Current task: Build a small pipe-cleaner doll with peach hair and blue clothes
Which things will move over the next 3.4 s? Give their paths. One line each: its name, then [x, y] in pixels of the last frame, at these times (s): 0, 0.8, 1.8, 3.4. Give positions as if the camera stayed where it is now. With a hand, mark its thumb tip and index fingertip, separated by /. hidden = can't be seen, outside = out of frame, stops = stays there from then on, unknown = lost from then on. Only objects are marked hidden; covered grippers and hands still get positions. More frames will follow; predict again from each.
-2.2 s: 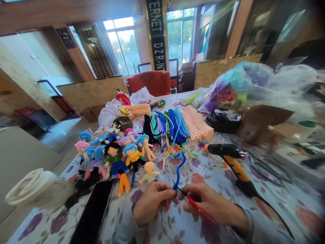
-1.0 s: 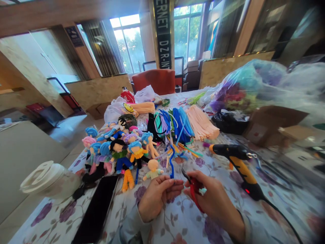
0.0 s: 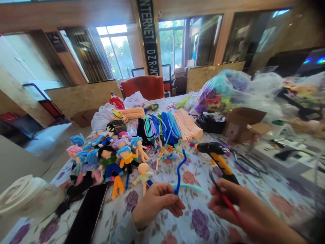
red-handled scissors: [225, 199] [187, 183] hidden [189, 195]
peach and blue pipe-cleaner doll legs: [175, 192] [171, 189] [171, 193] [169, 186]
left hand: [181, 197]/[177, 202] [176, 193]/[175, 199] [175, 197]/[171, 203] [172, 189]/[169, 196]
right hand: [202, 205]/[205, 198] [173, 186]/[179, 179] unknown

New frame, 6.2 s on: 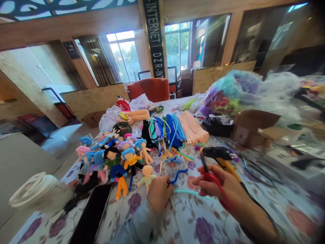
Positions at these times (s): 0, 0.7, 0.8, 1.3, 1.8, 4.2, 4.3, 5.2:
red-handled scissors: [210, 178] [192, 174] [192, 174] [191, 177] [190, 174] [190, 191] stops
dark blue pipe cleaner: [179, 173] [184, 173] [183, 173] [183, 173] [182, 178] [167, 162] [169, 162] [181, 174]
peach and blue pipe-cleaner doll legs: hidden [175, 184] [175, 184] [177, 188] [178, 190] [161, 176] [163, 176] [172, 188]
left hand: [169, 186]/[173, 187] [179, 185]/[176, 190] [179, 185]/[176, 191] [180, 189]/[175, 195] [181, 196]/[179, 199] [165, 179]/[162, 185] [167, 180]/[164, 185] [173, 192]/[169, 194]
right hand: [197, 180]/[198, 173] [182, 176]/[186, 170] [181, 177]/[186, 170] [181, 183]/[187, 173] [181, 178]/[183, 174] unknown

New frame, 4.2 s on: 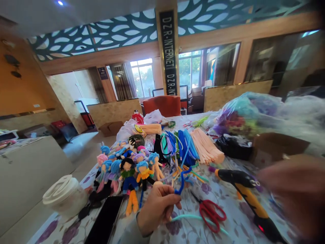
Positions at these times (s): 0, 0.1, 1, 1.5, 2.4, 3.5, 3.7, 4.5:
dark blue pipe cleaner: [182, 178] [184, 179] [196, 195] [195, 191] [193, 184] [197, 184] [198, 186] [190, 184]
peach and blue pipe-cleaner doll legs: [176, 193] [178, 194] [186, 209] [184, 205] [185, 203] [187, 205] [185, 204] [180, 197]
left hand: [180, 196]/[177, 203] [182, 198]/[179, 204] [187, 213]/[183, 215] [185, 210]/[182, 211] [188, 205]/[186, 214] [188, 204]/[191, 216] [189, 206]/[189, 216] [183, 200]/[182, 207]

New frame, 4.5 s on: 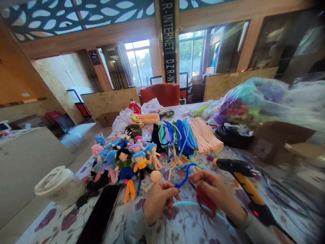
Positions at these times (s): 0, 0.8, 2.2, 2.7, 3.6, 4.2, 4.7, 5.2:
red-handled scissors: [205, 202] [205, 202] [206, 196] [199, 205] [198, 202] [198, 202] [214, 194] [229, 200]
dark blue pipe cleaner: [187, 174] [187, 172] [183, 170] [188, 174] [193, 178] [192, 185] [185, 185] [185, 185]
peach and blue pipe-cleaner doll legs: [176, 186] [176, 186] [173, 184] [176, 188] [179, 190] [179, 191] [166, 188] [167, 189]
left hand: [180, 190]/[178, 196] [181, 188]/[178, 194] [177, 187]/[174, 193] [179, 191]/[177, 198] [181, 193]/[179, 201] [180, 194]/[179, 203] [170, 178]/[169, 188] [172, 179]/[171, 188]
right hand: [197, 184]/[195, 185] [212, 196]/[220, 218] [205, 199]/[199, 191] [191, 213]/[191, 212] [186, 204]/[194, 211] [184, 205]/[197, 211] [211, 191]/[213, 193] [197, 183]/[194, 189]

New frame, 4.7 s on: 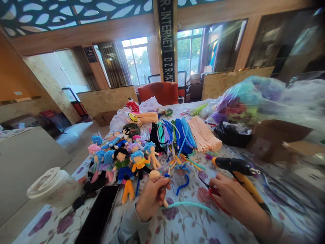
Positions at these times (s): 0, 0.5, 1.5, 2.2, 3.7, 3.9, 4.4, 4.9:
red-handled scissors: [213, 194] [225, 195] stops
dark blue pipe cleaner: [185, 184] [185, 184] [178, 186] [184, 175] [184, 184] [185, 183] [186, 183] [187, 184]
peach and blue pipe-cleaner doll legs: [166, 188] [166, 189] [174, 185] [172, 185] [176, 191] [177, 191] [178, 193] [181, 196]
left hand: [169, 178]/[168, 188] [171, 179]/[171, 188] [178, 186]/[174, 193] [178, 187]/[176, 193] [181, 197]/[176, 200] [181, 197]/[176, 201] [182, 199]/[177, 204] [184, 202]/[181, 207]
right hand: [211, 190]/[212, 193] [196, 183]/[194, 189] [184, 183]/[184, 189] [183, 184]/[183, 189] [188, 172]/[188, 178] [189, 170]/[191, 175] [190, 170]/[192, 174] [192, 168]/[192, 172]

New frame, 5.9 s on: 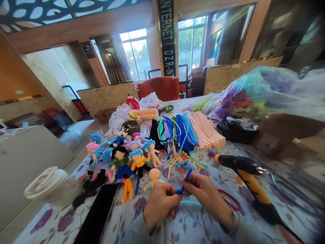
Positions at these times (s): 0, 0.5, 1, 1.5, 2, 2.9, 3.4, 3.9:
red-handled scissors: [226, 198] [226, 198] [219, 206] [212, 211] [201, 212] [196, 204] [202, 184] [177, 183]
dark blue pipe cleaner: [187, 177] [187, 180] [176, 169] [179, 171] [185, 178] [189, 179] [174, 177] hidden
peach and blue pipe-cleaner doll legs: [179, 192] [179, 194] [170, 185] [172, 188] [175, 192] [175, 189] [164, 188] hidden
left hand: [182, 197]/[179, 202] [184, 201]/[180, 205] [177, 187]/[172, 192] [178, 191]/[172, 195] [179, 199]/[175, 202] [180, 195]/[176, 200] [171, 178]/[166, 187] unknown
right hand: [180, 181]/[181, 184] [186, 174]/[188, 180] [210, 185]/[214, 188] [210, 210]/[199, 190] [191, 218]/[195, 217] [185, 204]/[195, 210] [193, 184]/[195, 183] [179, 183]/[170, 178]

